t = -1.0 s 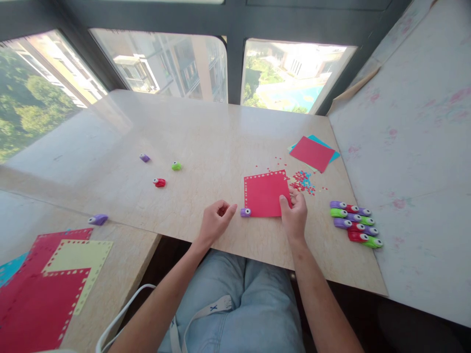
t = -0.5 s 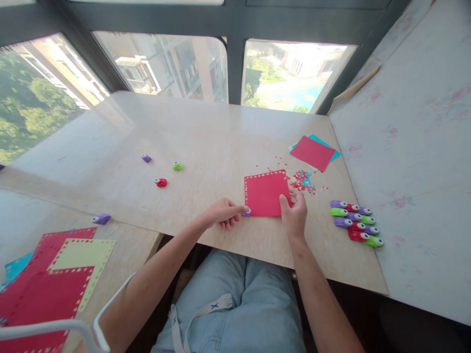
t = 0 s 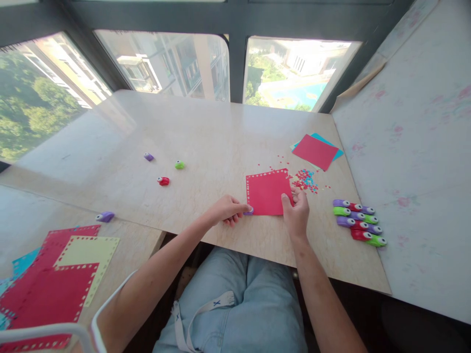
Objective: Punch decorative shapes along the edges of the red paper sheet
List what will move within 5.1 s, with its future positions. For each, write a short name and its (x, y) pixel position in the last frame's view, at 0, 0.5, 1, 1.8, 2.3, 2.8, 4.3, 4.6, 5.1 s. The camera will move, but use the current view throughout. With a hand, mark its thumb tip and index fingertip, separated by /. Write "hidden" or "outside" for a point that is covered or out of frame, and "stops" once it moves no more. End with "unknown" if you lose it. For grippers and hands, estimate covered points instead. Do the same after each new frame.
purple craft punch: (249, 211) (248, 211) (249, 211) (247, 209) (247, 206) (235, 200) (352, 243) (351, 238) (350, 229)
left hand: (252, 209)/(241, 217) (252, 208)/(241, 215) (254, 209)/(240, 213) (252, 206)/(240, 213) (249, 212)/(248, 207) (240, 205)/(236, 203) (353, 248)/(343, 243) (352, 241)/(344, 238) (352, 235)/(344, 222)
right hand: (284, 194)/(289, 188) (285, 195)/(289, 188) (285, 195)/(289, 188) (289, 195)/(294, 189) (294, 195)/(299, 190) (288, 196)/(294, 190) (290, 198)/(292, 189) (288, 197)/(290, 188) (286, 198)/(287, 189)

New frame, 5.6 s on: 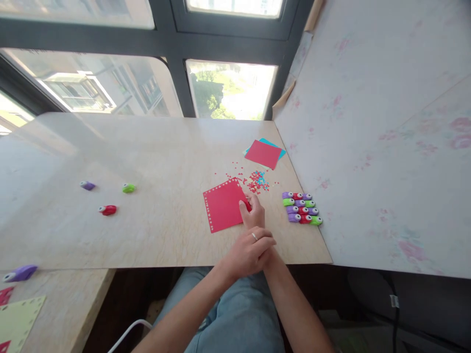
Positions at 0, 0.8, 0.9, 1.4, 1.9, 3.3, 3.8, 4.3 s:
red paper sheet with punched edges: (224, 205) (218, 204) (218, 212) (206, 233) (214, 233) (212, 222) stops
red craft punch: (108, 210) (108, 210) (108, 210) (108, 210) (108, 210) (176, 211) (181, 207) (181, 207)
left hand: (269, 244)/(276, 245) (210, 225)/(209, 214) (209, 220)/(210, 216) (198, 216)/(200, 216) (125, 215)/(116, 210) (178, 214)/(179, 206) (181, 211)/(184, 205) (181, 211)/(183, 204)
right hand: (243, 201)/(245, 192) (228, 213)/(234, 193) (227, 215)/(230, 196) (223, 218)/(222, 210) (224, 218)/(224, 213) (221, 205)/(223, 208) stops

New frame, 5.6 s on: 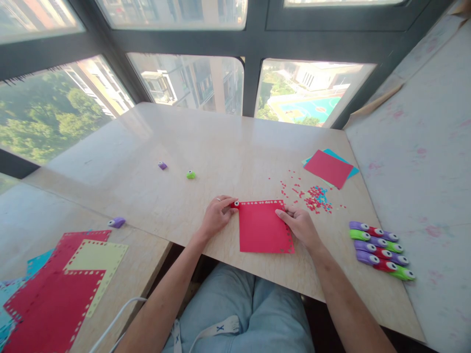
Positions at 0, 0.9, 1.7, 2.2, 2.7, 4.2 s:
red craft punch: (235, 205) (236, 205) (236, 206) (236, 207) (236, 207) (221, 195)
left hand: (235, 208)/(239, 201) (235, 204)/(232, 197) (239, 204)/(229, 214) (240, 204)/(229, 211) (240, 205)/(231, 206) (227, 198)/(224, 196)
right hand: (277, 211)/(275, 216) (273, 210)/(270, 214) (272, 211)/(270, 214) (272, 211)/(272, 216) (272, 210)/(273, 218) (282, 210)/(287, 220)

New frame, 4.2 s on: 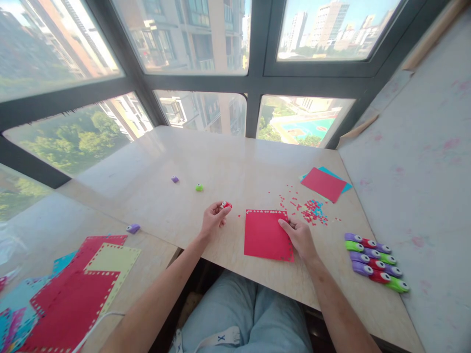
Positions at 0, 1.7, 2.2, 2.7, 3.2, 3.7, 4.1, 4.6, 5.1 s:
red paper sheet with punched edges: (268, 235) hidden hidden (281, 237) (272, 233) (272, 233) (271, 231) stops
red craft punch: (226, 206) hidden (335, 233) stops
green craft punch: (199, 188) (199, 188) (199, 188) (199, 188) (199, 188) (210, 195) (220, 205) (228, 211) (240, 215)

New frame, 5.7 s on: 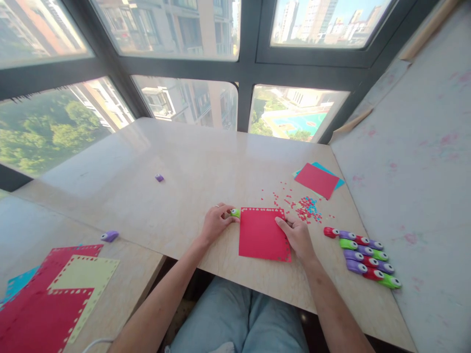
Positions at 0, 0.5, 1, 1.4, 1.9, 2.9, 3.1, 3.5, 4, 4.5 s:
right hand: (277, 218)/(283, 229) (276, 219)/(281, 229) (276, 218)/(278, 228) (277, 218)/(277, 227) (275, 219)/(284, 231) (277, 219)/(277, 226) (277, 219)/(277, 226) (275, 220)/(276, 228) (273, 219)/(276, 229) (273, 217)/(273, 226)

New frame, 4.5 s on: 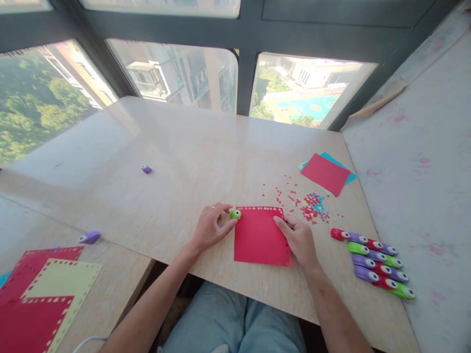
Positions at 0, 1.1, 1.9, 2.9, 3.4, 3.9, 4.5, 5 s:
left hand: (236, 220)/(233, 210) (231, 215)/(227, 219) (241, 213)/(227, 216) (242, 212)/(226, 214) (243, 212)/(231, 213) (243, 213)/(231, 212) (243, 213)/(230, 213) (241, 213)/(231, 209)

